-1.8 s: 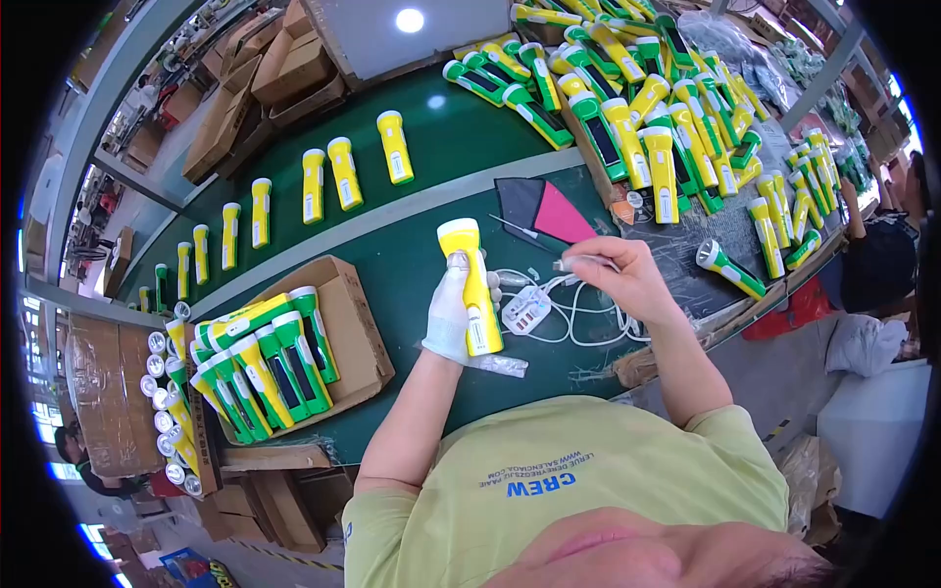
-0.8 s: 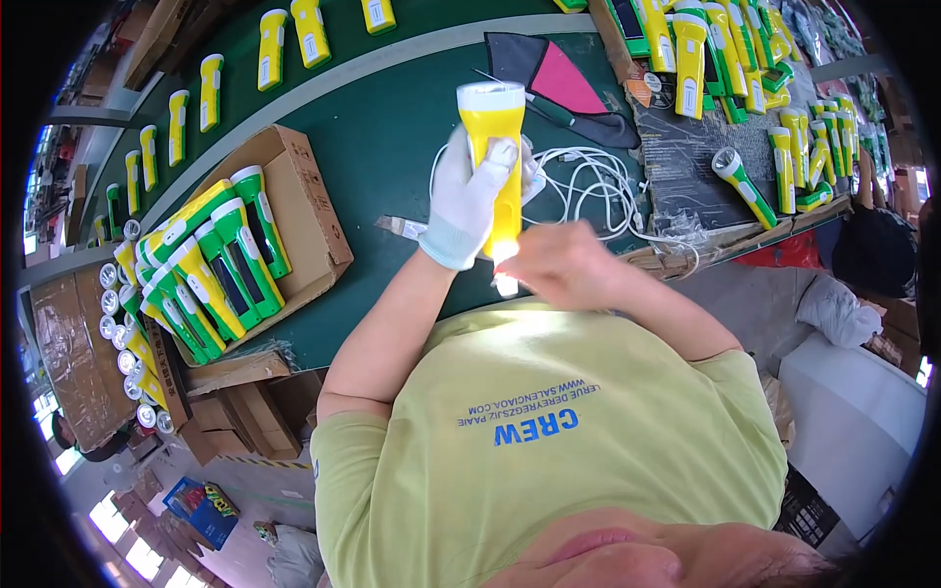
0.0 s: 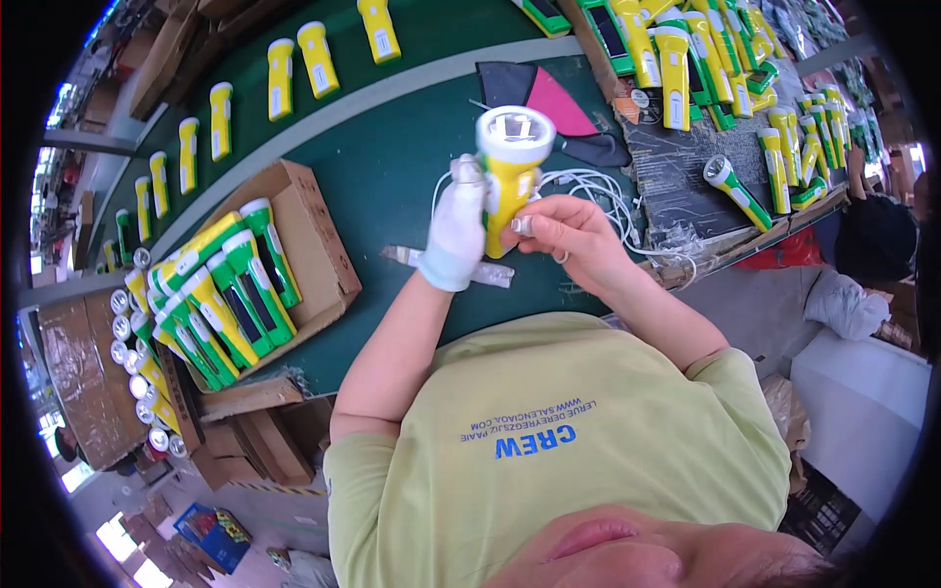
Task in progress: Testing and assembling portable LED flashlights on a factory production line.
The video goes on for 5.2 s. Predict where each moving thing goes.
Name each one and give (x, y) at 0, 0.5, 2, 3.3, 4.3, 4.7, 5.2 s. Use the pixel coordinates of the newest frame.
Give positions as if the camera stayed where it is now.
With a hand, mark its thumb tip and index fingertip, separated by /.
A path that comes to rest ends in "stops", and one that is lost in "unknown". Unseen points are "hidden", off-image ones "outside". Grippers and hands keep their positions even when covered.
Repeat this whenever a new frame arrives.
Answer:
yellow and green flashlight: (509, 176) (493, 225) (758, 157) (761, 173) stops
yellow and green flashlight: (738, 193) (738, 193) (738, 193) (489, 195) (460, 192) (459, 152) (488, 167)
small white USB test light: (523, 226) (559, 187) hidden hidden hidden (482, 260) (509, 205)
white charging cable: (606, 198) hidden (673, 203) (673, 203) (595, 198) (599, 200) (617, 205)
left hand: (468, 157)/(517, 160) (469, 171)/(515, 176) (269, 238)/(230, 222) (450, 216)/(448, 200) (446, 158)/(469, 156) (459, 131)/(469, 119) (449, 143)/(498, 139)
right hand: (538, 222)/(519, 219) (542, 193)/(531, 185) (755, 186)/(774, 183) (578, 159)/(559, 138) (509, 227)/(500, 212) (508, 277)/(501, 280) (528, 196)/(512, 200)

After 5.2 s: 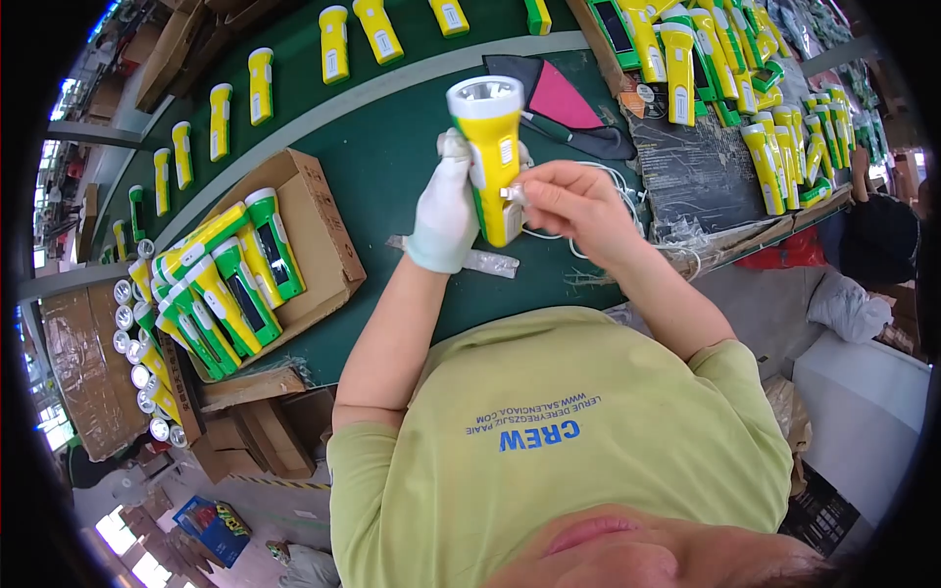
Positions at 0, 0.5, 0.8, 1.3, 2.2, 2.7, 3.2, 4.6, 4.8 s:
yellow and green flashlight: (493, 159) (483, 198) (486, 198) (447, 185) (514, 133) (772, 127) (767, 133) hidden hidden
yellow and green flashlight: (334, 44) (334, 44) (334, 44) (334, 44) (334, 44) (334, 44) (360, 31) (530, 112) (495, 110)
small white USB test light: (513, 194) (551, 166) (579, 175) (624, 193) hidden hidden hidden (633, 105) (610, 96)
white charging cable: (620, 198) (547, 226) (557, 215) (571, 198) (650, 191) (674, 190) (667, 202) (599, 212) (596, 209)
left hand: (455, 132)/(502, 129) (440, 150)/(505, 153) (487, 157)/(492, 143) (405, 123)/(478, 131) (503, 142)/(509, 119) (449, 117)/(451, 108) (353, 46)/(326, 43) (434, 148)/(448, 89) (371, 133)/(363, 90)
right hand: (532, 186)/(517, 190) (532, 167)/(524, 160) (544, 186)/(533, 180) (607, 192)/(623, 184) (555, 211)/(561, 171) (781, 159)/(796, 170) (789, 160)/(797, 165) (603, 108)/(586, 73) (568, 120)/(560, 88)

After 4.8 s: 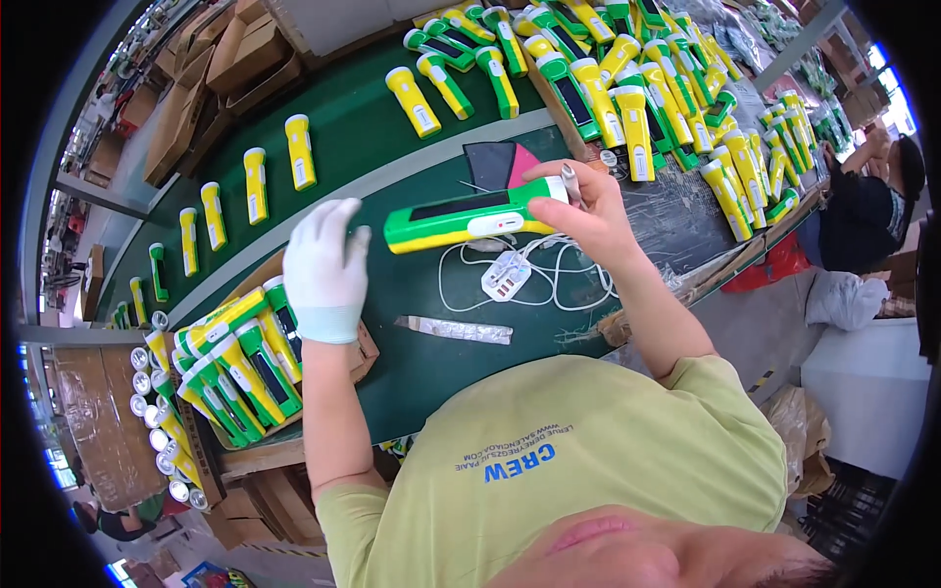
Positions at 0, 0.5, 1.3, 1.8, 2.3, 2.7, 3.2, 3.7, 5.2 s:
yellow and green flashlight: (475, 218) (443, 236) (436, 198) (463, 233) (457, 246) (484, 250) (460, 230) (692, 131) hidden
yellow and green flashlight: (294, 323) (294, 323) (294, 323) (294, 323) (294, 323) (294, 323) (294, 323) (294, 323) (501, 297)
small white USB test light: (569, 182) (541, 174) (471, 280) (494, 233) (506, 246) (516, 257) (528, 270) hidden (574, 233)
white charging cable: (576, 273) (575, 262) (564, 251) (550, 274) (556, 260) (561, 250) (566, 237) (635, 245) hidden
left hand: (377, 233)/(368, 199) (427, 200)/(450, 201) (426, 168)/(441, 168) (421, 198)/(470, 188) (457, 229)/(457, 214) (459, 214)/(481, 209) (441, 205)/(456, 201) (441, 239)/(432, 200) (493, 265)/(516, 275)
right hand: (536, 210)/(528, 181) (556, 175)/(539, 168) (495, 307)/(485, 303) (507, 227)/(499, 229) (498, 232)/(493, 231) (538, 236)/(530, 227) (521, 281)/(524, 242) (661, 180)/(660, 169) (552, 277)/(504, 228)

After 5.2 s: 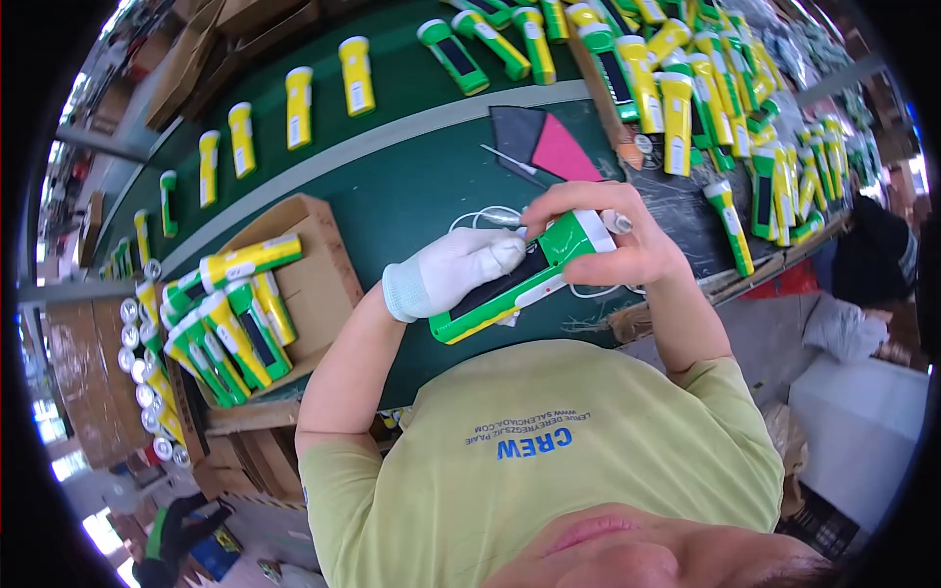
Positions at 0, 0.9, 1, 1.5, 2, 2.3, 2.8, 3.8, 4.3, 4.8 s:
yellow and green flashlight: (518, 276) (469, 210) (475, 211) (486, 177) (497, 184) (508, 220) (501, 215) (729, 84) (759, 96) hidden
yellow and green flashlight: (356, 75) (356, 75) (356, 75) (356, 75) (356, 75) (356, 75) (356, 75) (356, 75) (356, 75) (404, 59)
small white USB test light: (615, 223) (638, 161) (586, 177) (493, 254) (504, 286) (572, 200) hidden hidden (694, 114) (681, 184)
white charging cable: hidden (605, 255) (598, 257) (597, 248) (597, 238) (575, 262) (619, 252) (678, 238) (645, 204) (650, 228)
left hand: (520, 245)/(539, 257) (450, 164)/(484, 168) (457, 167)/(488, 171) (493, 160)/(499, 152) (474, 151)/(509, 155) (473, 162)/(523, 169) (506, 201)/(497, 178) (468, 179)/(481, 164) (485, 91)/(474, 84) (380, 60)/(395, 60)
right hand: (585, 270)/(536, 204) (641, 160)/(624, 155) (596, 182)/(587, 169) (522, 239)/(512, 238) (523, 272)/(507, 263) (546, 199)/(538, 196) (547, 210)/(541, 210) (713, 129)/(718, 137) (695, 116)/(701, 106) (668, 176)/(673, 165)

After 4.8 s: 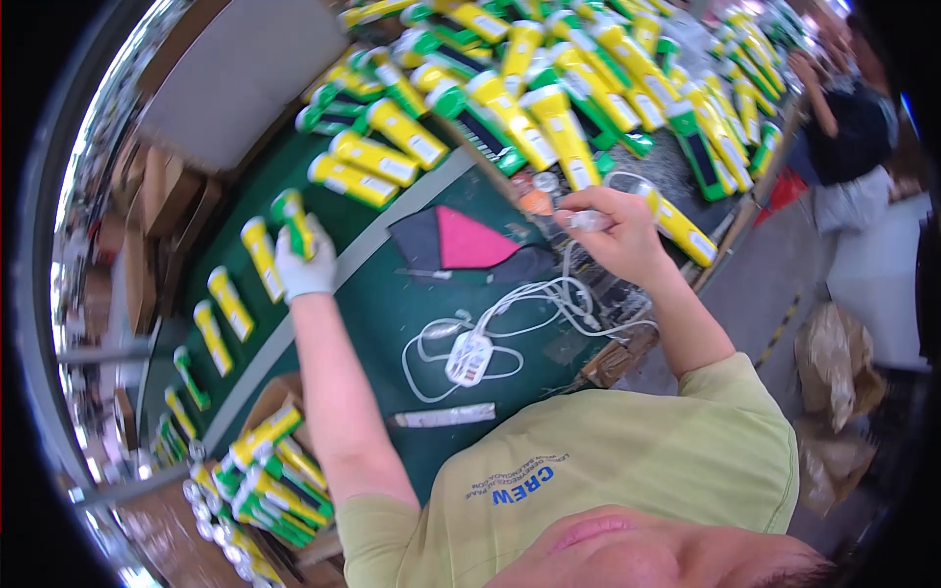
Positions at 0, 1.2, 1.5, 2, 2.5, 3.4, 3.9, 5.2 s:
yellow and green flashlight: (294, 223) (392, 317) (414, 327) (392, 317) (425, 321) (387, 339) (408, 317) (648, 44)
small white USB test light: (585, 220) (484, 292) (468, 335) (448, 390) (442, 329) (461, 360) (470, 375) hidden
white charging cable: (570, 287) (536, 348) (546, 329) (521, 330) (498, 367) (496, 367) (544, 320) (592, 224)
left hand: (281, 226)/(294, 215) (350, 306)/(383, 292) (370, 318)/(399, 301) (360, 321)/(376, 298) (365, 328)/(409, 298) (330, 325)/(375, 306) (380, 317)/(388, 300) (396, 222)/(366, 199)
right hand: (567, 221)/(567, 205) (491, 308)/(473, 281) (452, 364)/(444, 355) (479, 405)/(464, 407) (453, 324)/(444, 324) (528, 311)/(521, 289) (460, 369)/(447, 321) (676, 57)/(685, 50)

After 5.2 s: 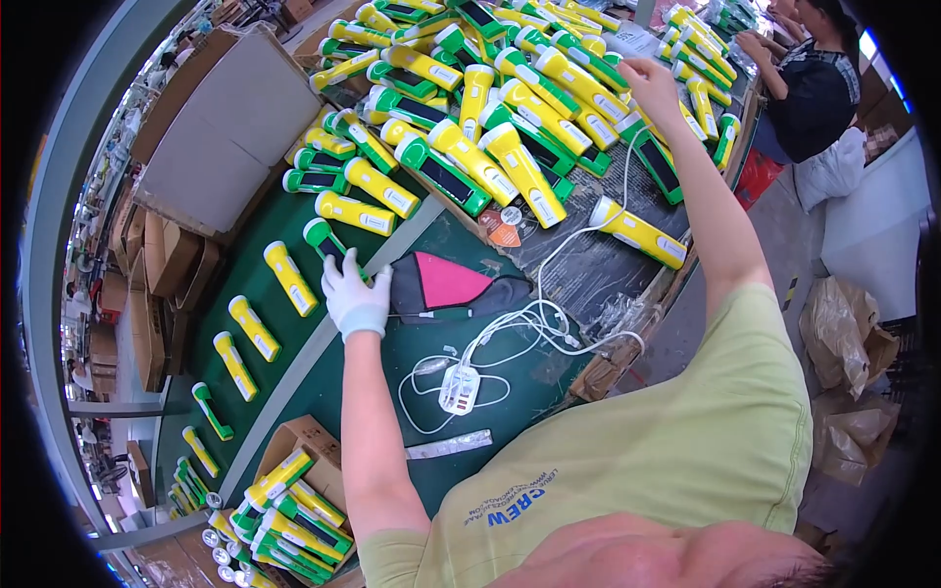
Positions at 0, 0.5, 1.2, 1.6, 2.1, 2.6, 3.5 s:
yellow and green flashlight: (335, 251) (365, 298) (414, 383) (387, 395) (370, 397) (395, 385) (389, 426)
small white USB test light: hidden (592, 219) (488, 313) (437, 358) (450, 446) (433, 380) hidden
white charging cable: (566, 247) (551, 326) (493, 397) (499, 396) (485, 358) (493, 405) (482, 391)
left hand: (381, 271)/(351, 252) (326, 324)/(358, 301) (453, 377)/(408, 344) (366, 368)/(393, 354) (373, 376)/(377, 352) (360, 371)/(402, 341) (374, 397)/(398, 383)
right hand: (620, 69)/(628, 60) (551, 233)/(594, 229) (436, 351)/(419, 322) (450, 357)/(438, 348) (461, 427)/(450, 430) (441, 377)/(430, 376) (462, 351)/(453, 349)

